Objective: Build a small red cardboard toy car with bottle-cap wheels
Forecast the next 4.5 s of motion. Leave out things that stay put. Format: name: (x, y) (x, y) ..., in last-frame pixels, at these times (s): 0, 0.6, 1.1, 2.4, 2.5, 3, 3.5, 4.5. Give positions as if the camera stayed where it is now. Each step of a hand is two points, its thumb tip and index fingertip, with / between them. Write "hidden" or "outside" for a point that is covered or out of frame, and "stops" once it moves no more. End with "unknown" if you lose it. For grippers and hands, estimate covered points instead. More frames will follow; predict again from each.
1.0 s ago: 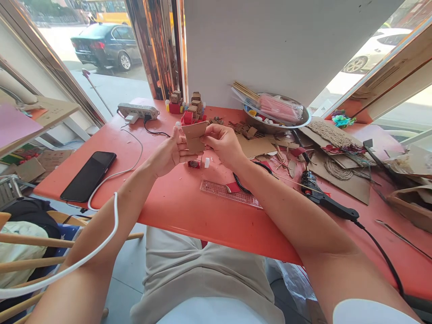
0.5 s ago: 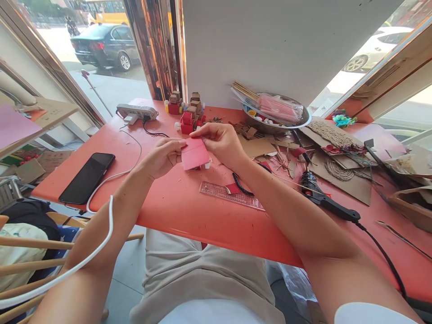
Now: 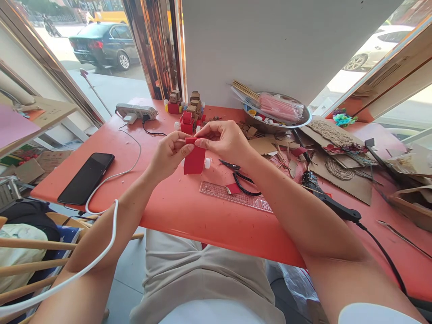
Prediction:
red and brown folded cardboard strip: (194, 157) (194, 157) (196, 159) (185, 149) (184, 150) (187, 157) (186, 164) (198, 131)
left hand: (203, 148)/(190, 143) (203, 147)/(189, 148) (207, 150)/(186, 158) (185, 127)/(198, 132) (185, 128)/(197, 134) (189, 141)/(201, 139) (187, 143)/(202, 145) (203, 138)/(203, 154)
right hand: (186, 147)/(193, 142) (186, 147)/(196, 147) (190, 146)/(198, 147) (195, 131)/(206, 146) (194, 132)/(206, 147) (190, 141)/(201, 157) (185, 140)/(201, 157) unknown

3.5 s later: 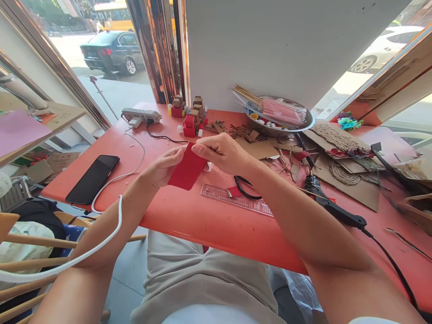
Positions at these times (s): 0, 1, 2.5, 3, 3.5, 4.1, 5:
red and brown folded cardboard strip: (188, 167) (200, 135) (194, 157) (197, 156) (199, 157) (198, 162) (200, 149)
cardboard car chassis with white bottle-cap wheels: (202, 167) (202, 167) hidden hidden (198, 167) (198, 168) (194, 156)
left hand: (189, 147)/(204, 148) (204, 142)/(205, 158) unknown

